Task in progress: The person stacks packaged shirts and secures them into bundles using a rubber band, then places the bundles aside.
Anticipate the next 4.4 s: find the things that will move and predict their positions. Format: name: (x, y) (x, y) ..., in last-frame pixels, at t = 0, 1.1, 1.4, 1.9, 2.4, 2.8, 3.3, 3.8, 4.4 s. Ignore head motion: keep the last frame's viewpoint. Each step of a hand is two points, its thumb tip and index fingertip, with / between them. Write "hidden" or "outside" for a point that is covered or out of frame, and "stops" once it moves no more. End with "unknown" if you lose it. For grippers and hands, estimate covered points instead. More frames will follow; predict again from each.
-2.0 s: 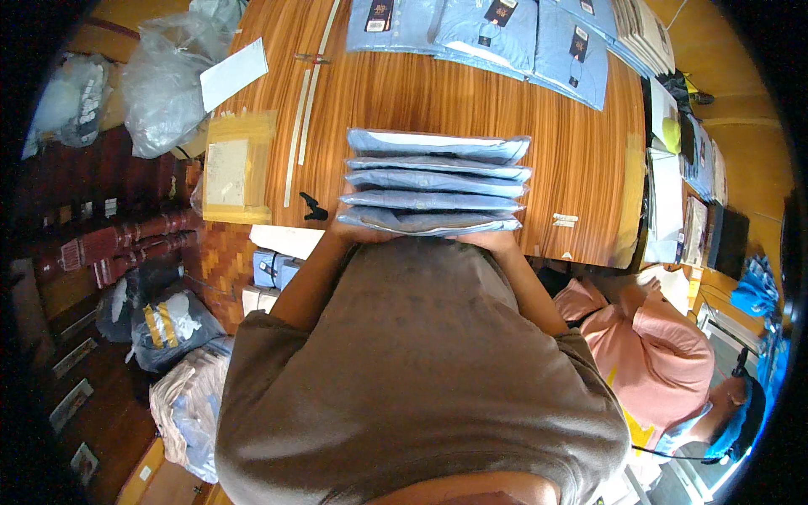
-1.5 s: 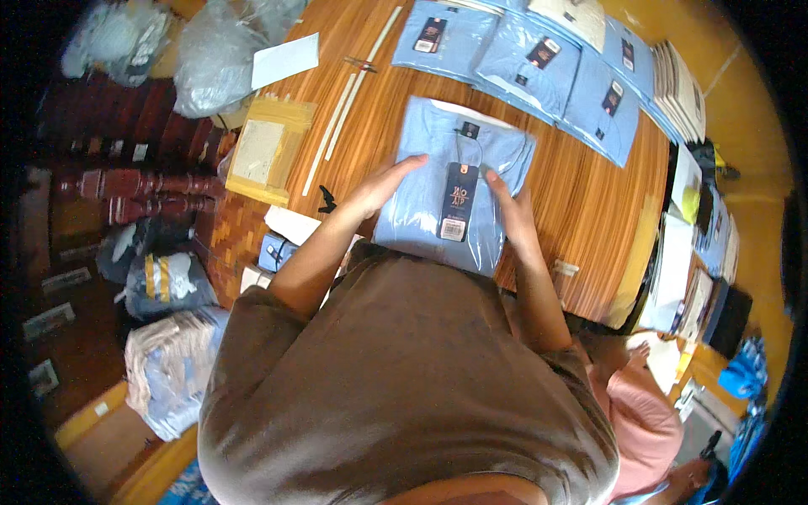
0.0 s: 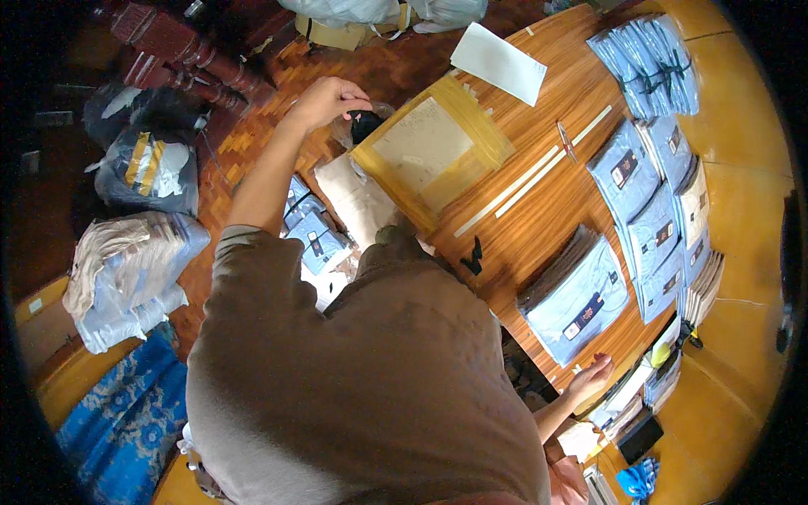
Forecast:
stack of packaged light blue shirts: (574, 300) (574, 300) (574, 300) (574, 300) (559, 282) (562, 301) (548, 322) (560, 323) (570, 295)
black tie band: hidden (619, 334) (607, 310) (621, 350) (574, 274) (532, 331) hidden hidden hidden
left hand: (365, 108)/(365, 100) (661, 287)/(654, 270) (573, 294)/(599, 263) (608, 360)/(610, 344) (576, 259)/(548, 246) (524, 317)/(555, 267) (520, 320)/(545, 302) (528, 318)/(543, 299) (581, 286)/(569, 269)
right hand: (608, 357)/(600, 357) (593, 375)/(579, 374) (606, 331)/(604, 329) (627, 361)/(632, 354) (580, 300)/(577, 296) (537, 345)/(568, 332) (640, 384)/(635, 374) (613, 337)/(592, 322) (592, 319)/(586, 308)

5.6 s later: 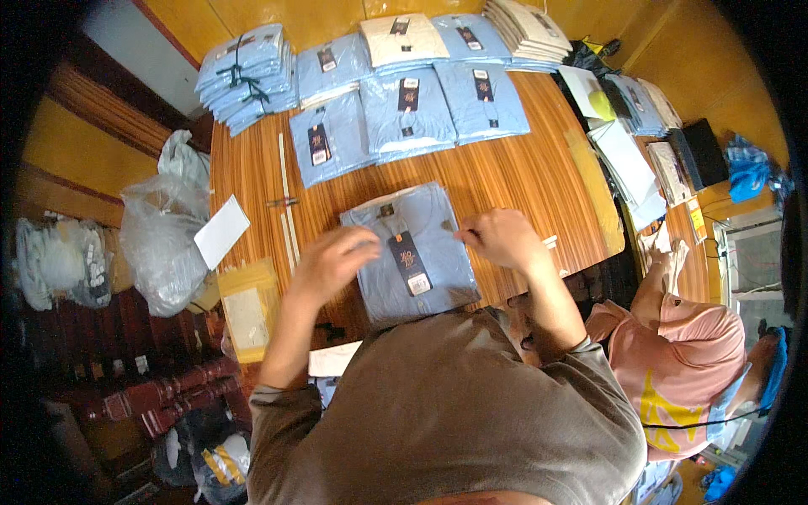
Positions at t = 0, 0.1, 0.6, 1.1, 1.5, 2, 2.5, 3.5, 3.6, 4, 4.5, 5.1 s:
stack of packaged light blue shirts: (408, 255) (408, 255) (408, 255) (408, 255) (408, 255) (408, 255) (408, 255) (408, 255) (413, 255) (428, 222) (416, 239) (411, 243)
black tie band: (454, 234) (415, 251) (437, 255) (435, 244) (437, 251) (438, 254) (439, 252) (440, 238) (434, 237) (452, 221) (431, 229) (413, 233)
left hand: (372, 257)/(372, 247) (415, 259)/(416, 251) (436, 267)/(440, 234) (426, 247)/(439, 227) (434, 243)/(445, 223) (440, 246)/(445, 236) (444, 233)/(442, 247) (437, 243)/(432, 238) (435, 233)/(422, 236) (445, 223)/(433, 230) (414, 234)/(414, 233) (415, 233)/(413, 231)
right hand: (460, 235)/(470, 235) (444, 236)/(455, 235) (449, 231)/(454, 230) (477, 260)/(481, 252) (466, 242)/(468, 239) (439, 233)/(442, 223) (435, 270)/(454, 254) (445, 227)/(452, 230) (449, 245)/(459, 234) (448, 273)/(470, 243) (428, 300)/(453, 264) (431, 258)/(423, 217)

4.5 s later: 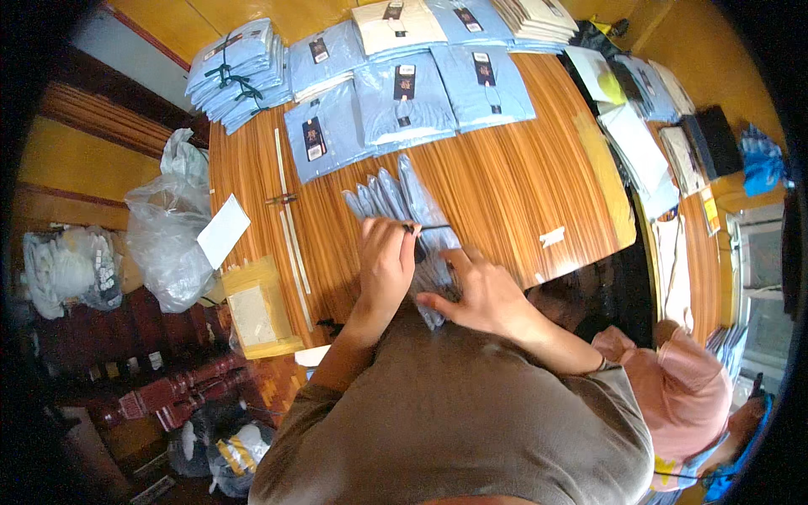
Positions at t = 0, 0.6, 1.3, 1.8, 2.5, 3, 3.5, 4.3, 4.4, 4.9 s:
stack of packaged light blue shirts: (414, 237) (408, 239) (411, 235) (443, 229) stops
black tie band: (429, 227) (410, 232) (415, 231) (428, 238) (422, 252) (407, 261) (422, 249) (446, 232) (452, 231) (457, 211)
left hand: (412, 233)/(411, 233) (413, 232)/(411, 230) (418, 230)/(419, 227) (385, 246)/(382, 247) (369, 240)/(380, 271) (425, 262)/(429, 224) (395, 262)/(395, 236) (429, 240)/(430, 232) (431, 238)/(431, 230) (441, 220)/(441, 209)
right hand: (425, 302)/(453, 263) (429, 259)/(421, 215) (425, 252)/(429, 234) (503, 249)/(494, 241) (446, 257)/(447, 244) (406, 252)/(410, 248) (402, 257)/(400, 248) (443, 236)/(444, 230) (439, 231)/(443, 225) (453, 218)/(472, 201)

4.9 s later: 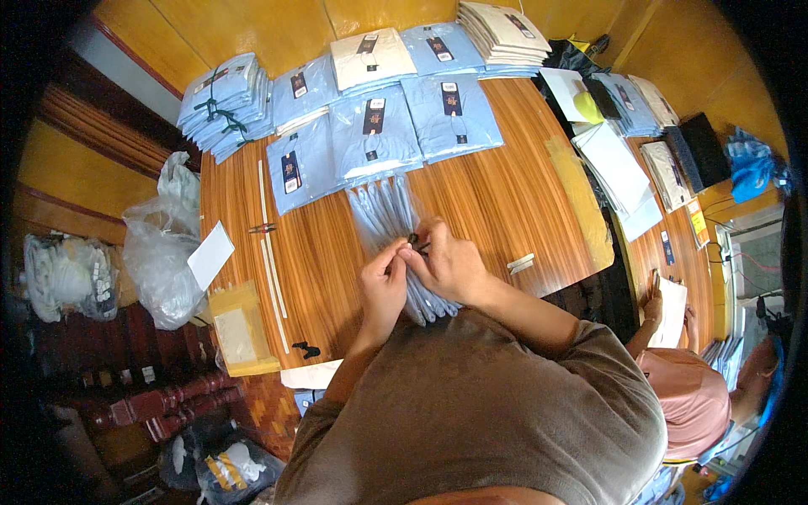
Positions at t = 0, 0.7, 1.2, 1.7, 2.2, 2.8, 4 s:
black tie band: (414, 242) (420, 271) (417, 260) (408, 265) (437, 263) (432, 250) (437, 257)
left hand: (400, 251)/(401, 240) (398, 256)/(408, 262) (420, 272)/(416, 270) (416, 277)/(412, 264) (420, 278)/(424, 265) (432, 280)/(431, 272) (422, 265)/(422, 256)
right hand: (406, 250)/(428, 232) (441, 282)/(455, 276) (427, 259)/(434, 250) (425, 279)/(434, 264) (430, 287)/(447, 281) (438, 252)/(432, 249) (437, 255)/(434, 250)

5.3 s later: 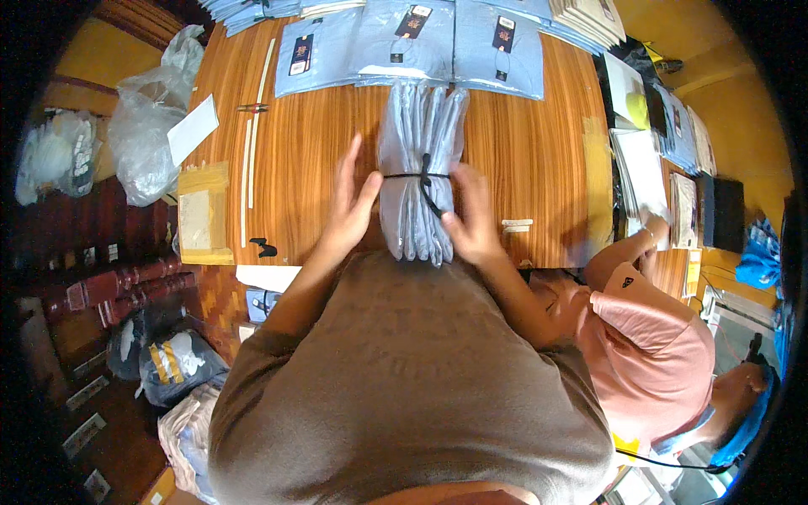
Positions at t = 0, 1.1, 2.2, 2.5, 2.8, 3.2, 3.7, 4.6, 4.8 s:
stack of packaged light blue shirts: (419, 174) (338, 188) (341, 181) (339, 183) (344, 191) (342, 194) (339, 182) (338, 189) (341, 192)
left hand: (380, 173)/(360, 140) (338, 200)/(320, 169) (347, 197)/(331, 165) (342, 174)/(349, 138) (348, 171)/(358, 140) (347, 162)/(350, 134) (335, 189)/(319, 160) (333, 201)/(326, 172) (357, 193)/(356, 161)
right hand: (439, 215)/(457, 167) (334, 176)/(333, 148) (345, 175)/(343, 142) (364, 215)/(352, 167) (382, 241)/(358, 176) (389, 234)/(351, 170) (352, 201)/(343, 153) (374, 223)/(356, 182) (379, 230)/(360, 188)

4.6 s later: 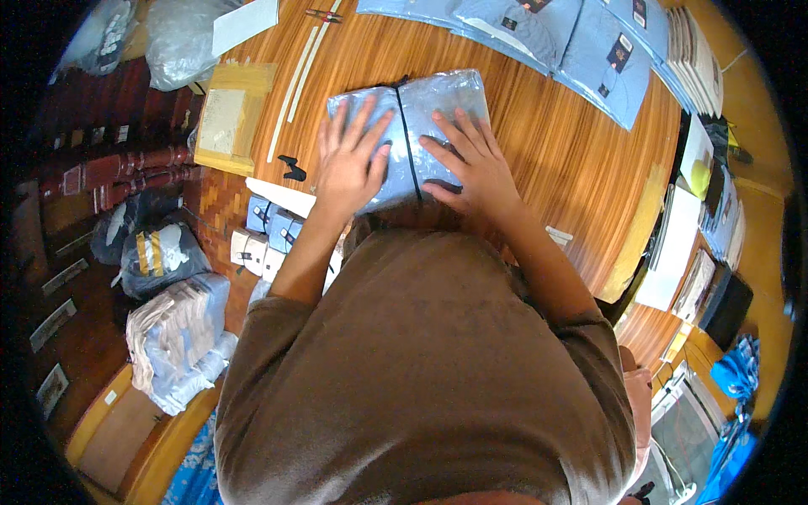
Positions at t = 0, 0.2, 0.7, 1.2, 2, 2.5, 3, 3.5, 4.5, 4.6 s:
black tie band: (409, 141) (409, 141) (409, 141) (409, 141) (409, 141) (409, 141) (415, 184) (418, 181) (409, 129) (409, 129)
left hand: (391, 148)/(395, 114) (421, 149)/(432, 114) (425, 141)/(431, 104) (428, 178)/(430, 100) (428, 142)/(431, 83) (430, 163)/(462, 126) (435, 170)/(468, 129) (435, 173)/(467, 131) (392, 143)/(392, 97) (388, 142)/(389, 96)
right hand: (428, 186)/(425, 138) (429, 194)/(426, 144) (431, 194)/(427, 140) (430, 193)/(443, 130) (439, 191)/(445, 119) (461, 213)/(459, 204) (431, 198)/(428, 191) (434, 196)/(430, 196) (411, 150)/(435, 111) (407, 149)/(432, 105)

